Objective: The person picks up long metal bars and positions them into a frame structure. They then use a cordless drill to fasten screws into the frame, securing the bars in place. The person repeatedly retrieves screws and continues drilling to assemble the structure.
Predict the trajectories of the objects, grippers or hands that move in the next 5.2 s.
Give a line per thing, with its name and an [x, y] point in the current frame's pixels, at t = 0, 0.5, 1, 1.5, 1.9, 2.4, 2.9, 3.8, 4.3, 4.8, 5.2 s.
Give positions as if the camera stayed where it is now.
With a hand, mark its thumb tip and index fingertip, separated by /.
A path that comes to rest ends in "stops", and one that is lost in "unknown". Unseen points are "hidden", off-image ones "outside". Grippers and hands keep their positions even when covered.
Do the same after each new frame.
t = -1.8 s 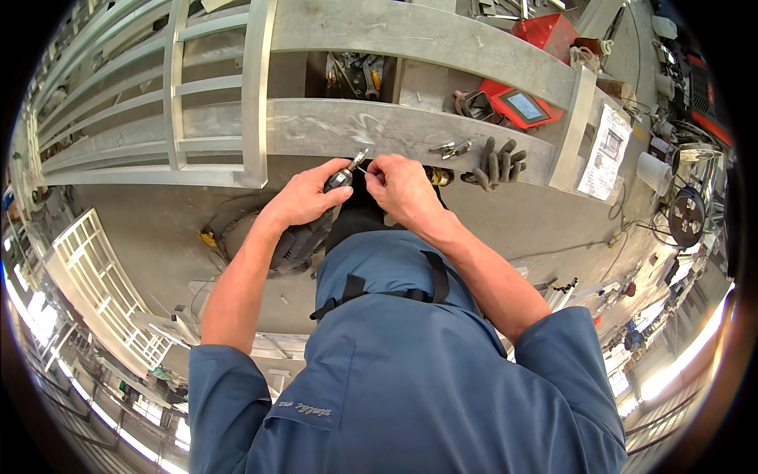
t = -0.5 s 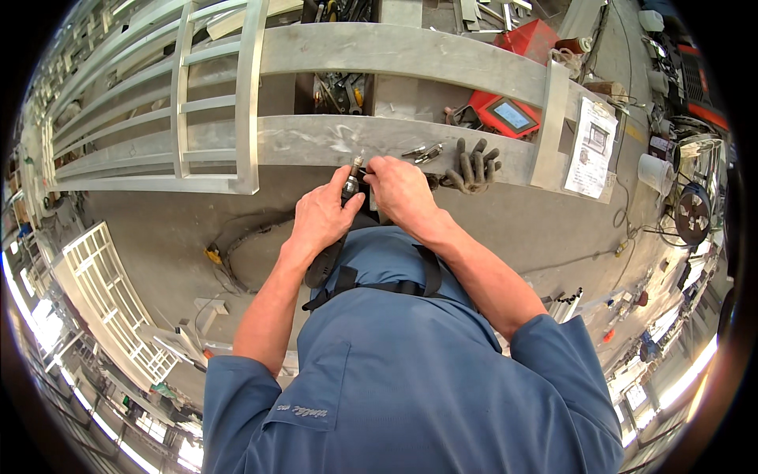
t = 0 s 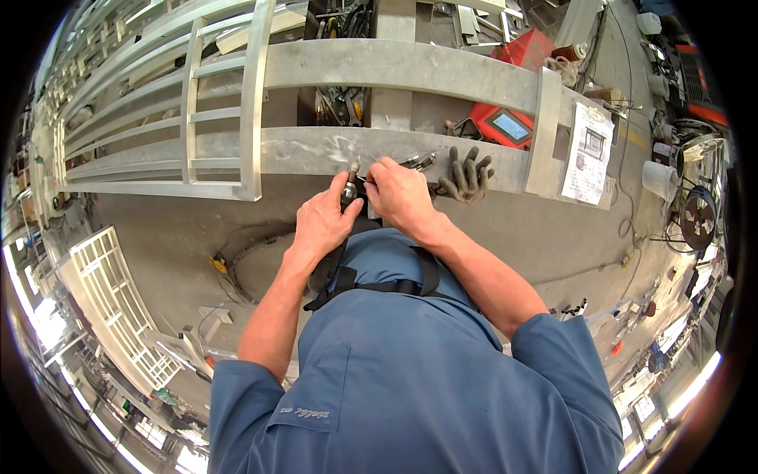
black cordless drill: [349, 193] [350, 191] [345, 193] [342, 196] [350, 183] [345, 167] [345, 175] [322, 175] [352, 203] [345, 202] [335, 204]
small silver hex key: [364, 179] [363, 176] [362, 179] [361, 180] hidden hidden hidden hidden hidden hidden [352, 195]
left hand: [358, 203]/[345, 177] [360, 202]/[345, 173] [356, 203]/[340, 175] [353, 204]/[335, 176] [355, 194]/[336, 168] [356, 178]/[336, 148] [358, 184]/[336, 158] [323, 185]/[311, 162] [362, 216]/[347, 182] [355, 214]/[339, 180] [347, 215]/[331, 181]
right hand: [371, 183]/[377, 182] [371, 181]/[378, 182] [374, 182]/[374, 180] [371, 186]/[368, 185] [380, 167]/[374, 165] [365, 152]/[370, 151] [365, 161]/[368, 153] [339, 163]/[347, 160] [378, 191]/[380, 186] [373, 196]/[373, 191] [357, 194]/[367, 191]

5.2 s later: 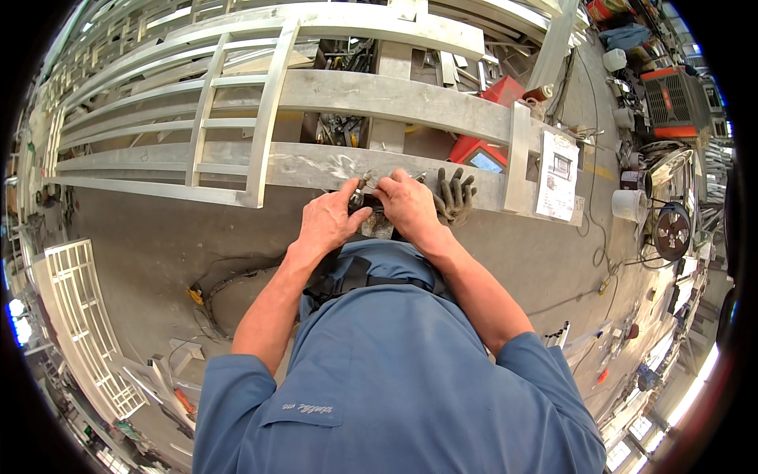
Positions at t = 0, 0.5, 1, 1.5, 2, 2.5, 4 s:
black cordless drill: [355, 200] [348, 194] [337, 195] [315, 192] [310, 230] [317, 230] [305, 232]
small silver hex key: [371, 193] [364, 188] [357, 182] [353, 181] [349, 179] [356, 189] [361, 200]
left hand: [366, 210]/[354, 181] [358, 203]/[347, 174] [352, 209]/[342, 173] [330, 205]/[328, 176] [323, 241]/[344, 230] [328, 237]/[344, 229] [323, 236]/[324, 227]
right hand: [376, 192]/[384, 192] [370, 189]/[378, 188] [362, 185]/[370, 185] [370, 179]/[365, 181] [357, 188]/[346, 197] [357, 203]/[357, 208] [365, 200]/[357, 195]

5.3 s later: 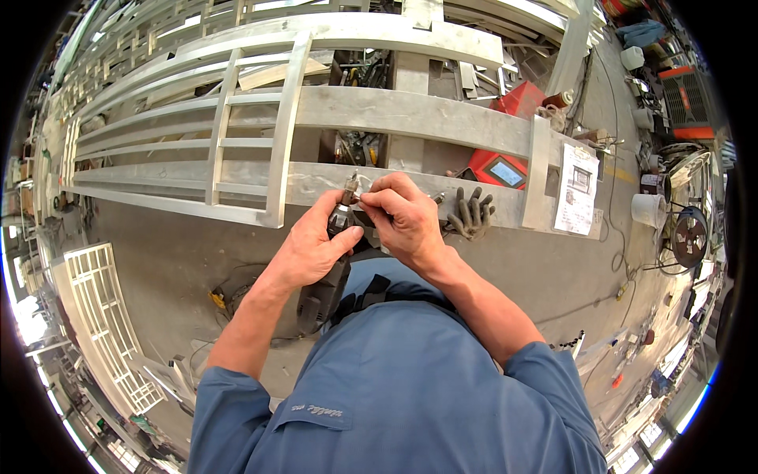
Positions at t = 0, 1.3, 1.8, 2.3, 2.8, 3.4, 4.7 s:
black cordless drill: [340, 222] [327, 245] [331, 240] [335, 240] [327, 240] [317, 252] [334, 267]
small silver hex key: [360, 198] [356, 205] [350, 218] [350, 217] [347, 217] [370, 206] hidden
left hand: [360, 229]/[356, 203] [345, 257]/[345, 228] [350, 253]/[348, 222] [349, 251]/[348, 219] [347, 252]/[345, 226] [336, 264]/[339, 244] [348, 283]/[355, 263]
right hand: [365, 206]/[366, 198] [360, 213]/[363, 210] [355, 224]/[361, 222] [353, 223]/[360, 223] [359, 234]/[354, 224] [369, 215]/[372, 205] [361, 231]/[361, 234]

